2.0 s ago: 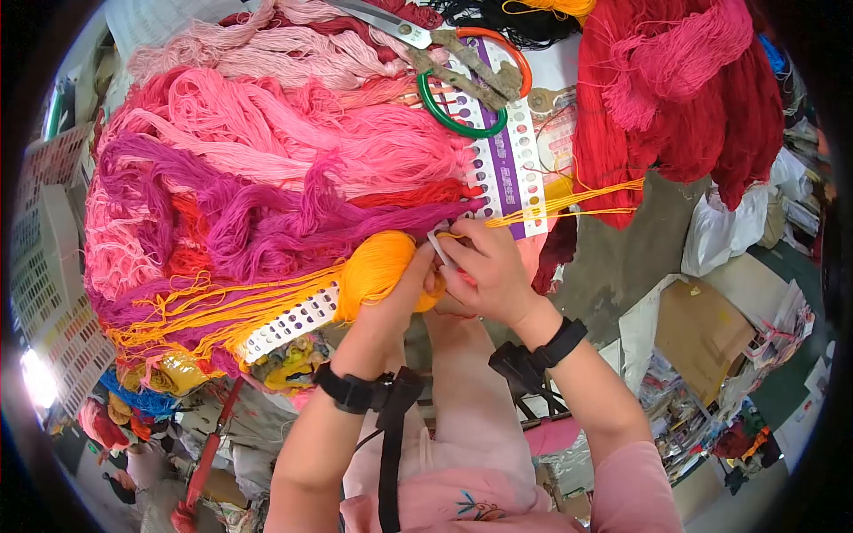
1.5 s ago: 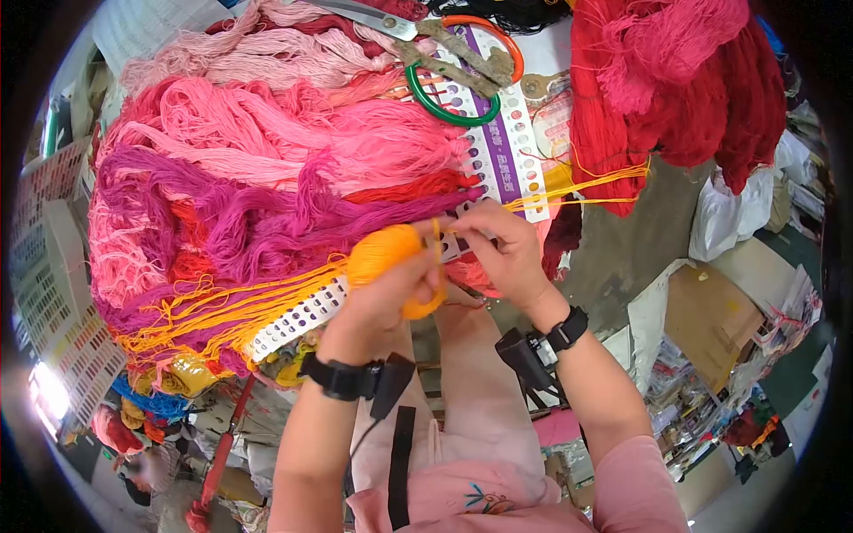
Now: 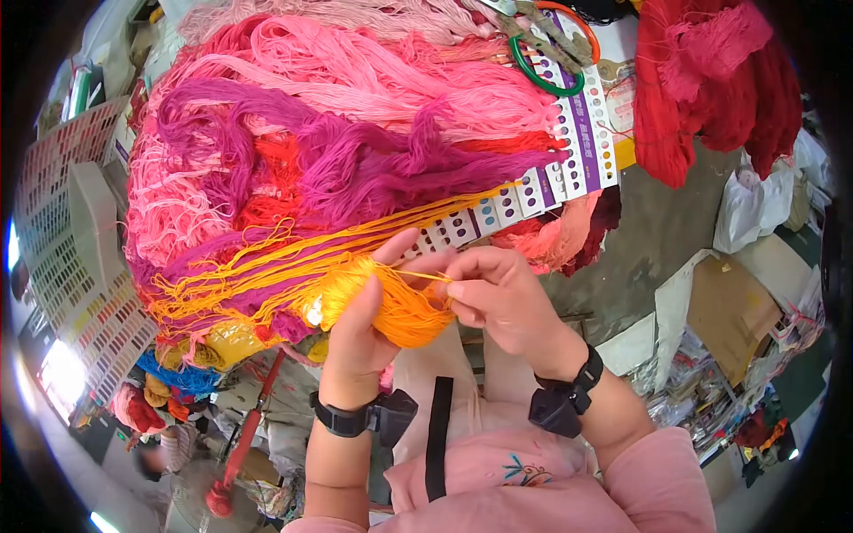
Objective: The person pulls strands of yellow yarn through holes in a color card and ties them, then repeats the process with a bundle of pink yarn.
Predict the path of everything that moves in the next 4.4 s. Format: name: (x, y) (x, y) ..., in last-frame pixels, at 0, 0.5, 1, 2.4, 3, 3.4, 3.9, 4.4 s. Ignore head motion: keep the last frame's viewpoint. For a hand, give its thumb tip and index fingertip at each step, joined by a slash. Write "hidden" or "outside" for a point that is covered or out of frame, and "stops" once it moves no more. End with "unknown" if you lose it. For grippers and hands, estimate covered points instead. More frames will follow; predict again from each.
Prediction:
yellow yarn skein: (386, 301) (294, 330) (494, 209) (314, 333) (437, 290) (438, 289) (393, 306) (517, 193)
loose yellow yarn strands: (420, 274) (652, 227) (616, 166) (417, 268) (429, 267) (437, 267) (689, 201) (613, 156)
left hand: (373, 279)/(415, 233) (215, 330)/(228, 300) (552, 189)/(549, 189) (253, 312)/(271, 285) (405, 253)/(476, 236) (419, 260)/(467, 252) (314, 257)/(341, 242) (571, 181)/(574, 183)
right hand: (455, 288)/(446, 286) (791, 227)/(790, 218) (573, 173)/(579, 170) (545, 202)/(555, 169) (483, 271)/(475, 274) (510, 274)/(507, 276) (760, 194)/(759, 186) (588, 186)/(589, 167)

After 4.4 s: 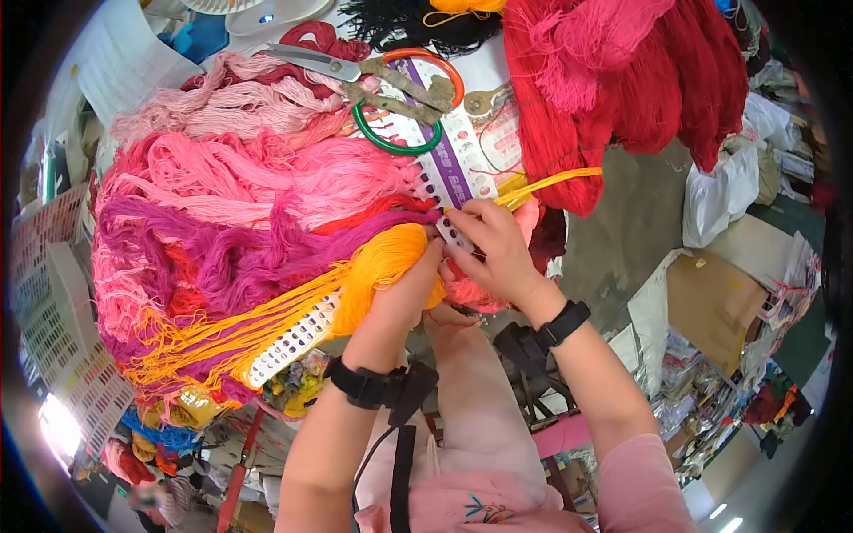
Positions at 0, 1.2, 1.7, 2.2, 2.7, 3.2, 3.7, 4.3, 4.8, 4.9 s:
yellow yarn skein: (382, 264) (339, 408) (375, 463) (416, 491) (391, 442) (399, 448) (359, 448) (328, 421) stops
loose yellow yarn strands: (546, 181) hidden (309, 341) (309, 341) (309, 341) (309, 341) (309, 341) (309, 341) (302, 388) (266, 392)
left hand: (439, 240)/(447, 240) (320, 512)/(332, 500) (297, 511)/(293, 506) outside (320, 510)/(320, 497) outside/(321, 523) (325, 521)/(320, 519) (319, 465)/(318, 461) (250, 431)/(257, 416) (220, 438)/(230, 433)
right hand: (458, 242)/(455, 222) (382, 396)/(329, 372) outside outside/(327, 526) (344, 522)/(332, 507) (312, 492)/(313, 483) (295, 474)/(297, 469) (300, 387)/(300, 376) (296, 462)/(284, 452) (296, 455)/(284, 444)

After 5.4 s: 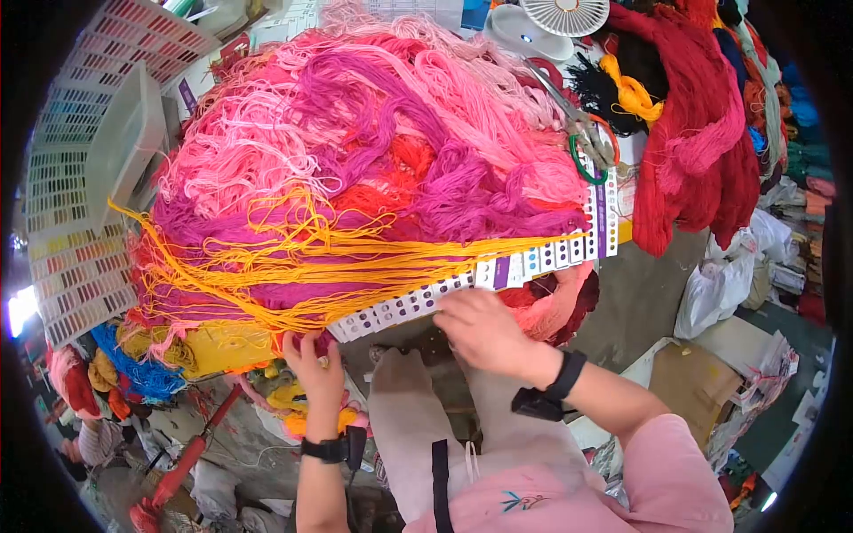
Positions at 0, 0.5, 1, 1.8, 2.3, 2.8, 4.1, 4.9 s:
left hand: (318, 347)/(303, 331) (209, 335)/(208, 323) (356, 362)/(365, 358) (680, 379)/(696, 344) (534, 272)/(539, 262) (545, 262)/(545, 248) (549, 258)/(545, 252) (551, 255)/(547, 249)
right hand: (460, 336)/(444, 321) (514, 308)/(502, 292) (517, 309)/(513, 297) (571, 277)/(569, 265) (571, 273)/(568, 266) (608, 254)/(600, 250) (589, 257)/(581, 246) (592, 256)/(586, 242)

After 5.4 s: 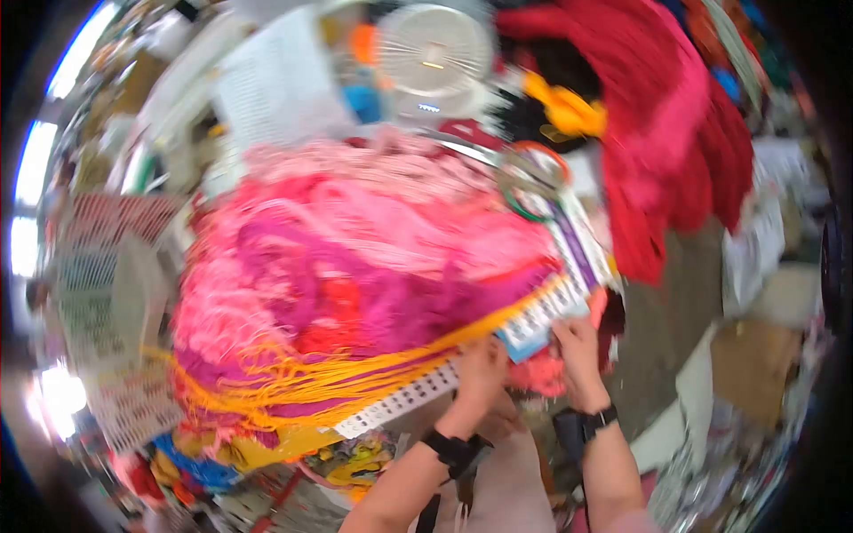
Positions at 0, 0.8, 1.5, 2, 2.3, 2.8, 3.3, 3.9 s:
salmon pink yarn skein: hidden (577, 304) (488, 455) outside outside outside outside outside
light blue card: (526, 344) (549, 325) stops
left hand: (498, 344)/(496, 348) (469, 359)/(465, 360) (489, 489)/(485, 470) outside outside outside outside unknown
right hand: (555, 323)/(554, 337) (582, 321)/(591, 312) (506, 500)/(489, 477) outside outside outside outside outside

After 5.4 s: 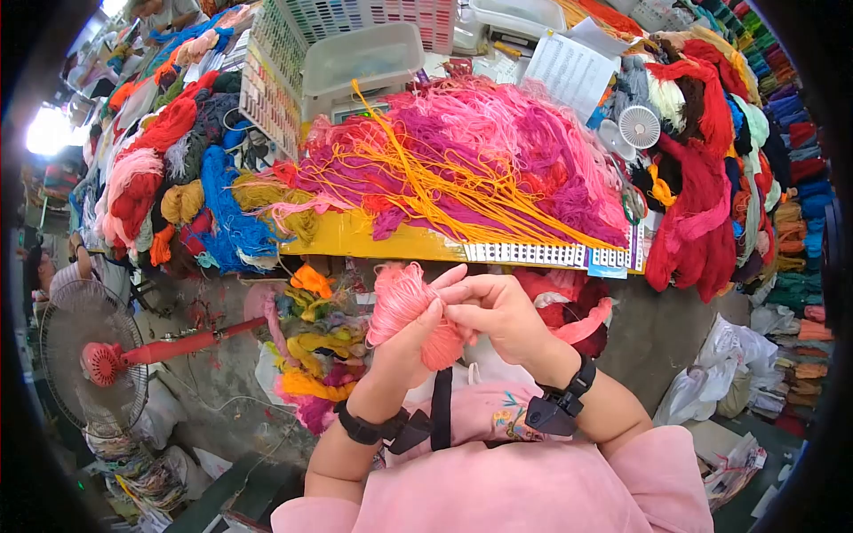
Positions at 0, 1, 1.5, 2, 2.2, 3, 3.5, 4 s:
salmon pink yarn skein: (411, 310) (406, 250) (413, 248) (388, 274) (427, 259) (446, 248) (436, 257) (352, 236)
left hand: (436, 303)/(464, 279) (371, 244)/(378, 230) (420, 248)/(429, 248) (386, 271)/(388, 267) (445, 261)/(448, 259) (462, 251)/(462, 250) (438, 245)/(443, 243) (317, 210)/(326, 210)
right hand: (455, 303)/(443, 298) (536, 210)/(535, 211) (530, 217)/(528, 219) (672, 257)/(670, 258) (518, 230)/(520, 227) (469, 258)/(469, 242) (469, 255)/(469, 244) (460, 257)/(465, 239)

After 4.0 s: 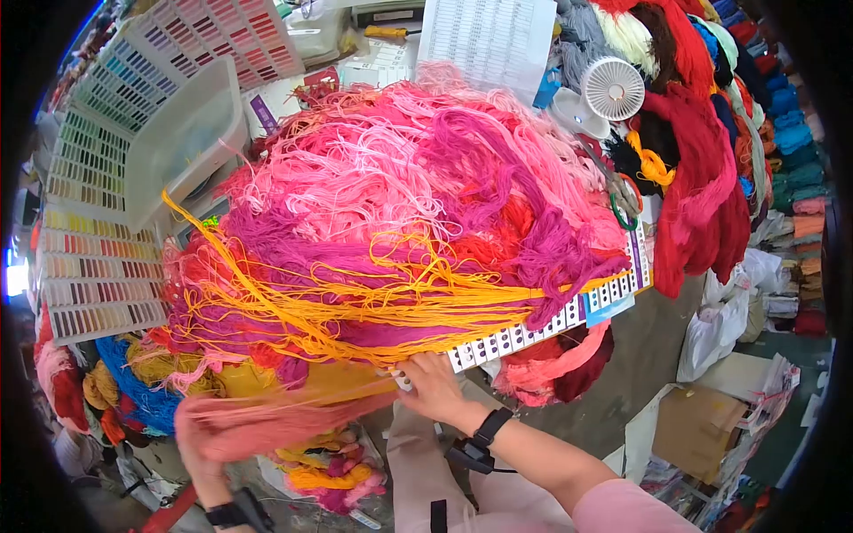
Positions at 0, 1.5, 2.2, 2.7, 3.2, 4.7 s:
salmon pink yarn skein: (253, 424) (359, 399) (365, 402) (358, 405) (320, 419) (238, 428)
left hand: (196, 415)/(208, 404) (382, 392)/(395, 381) (387, 400)/(397, 386) (346, 398)/(347, 400) (344, 408)/(357, 402) (206, 434)/(204, 413)
right hand: (403, 392)/(401, 367) (403, 401)/(398, 403) (408, 403)/(401, 403) (452, 386)/(447, 387) (515, 335)/(511, 328) (481, 382)/(479, 353)

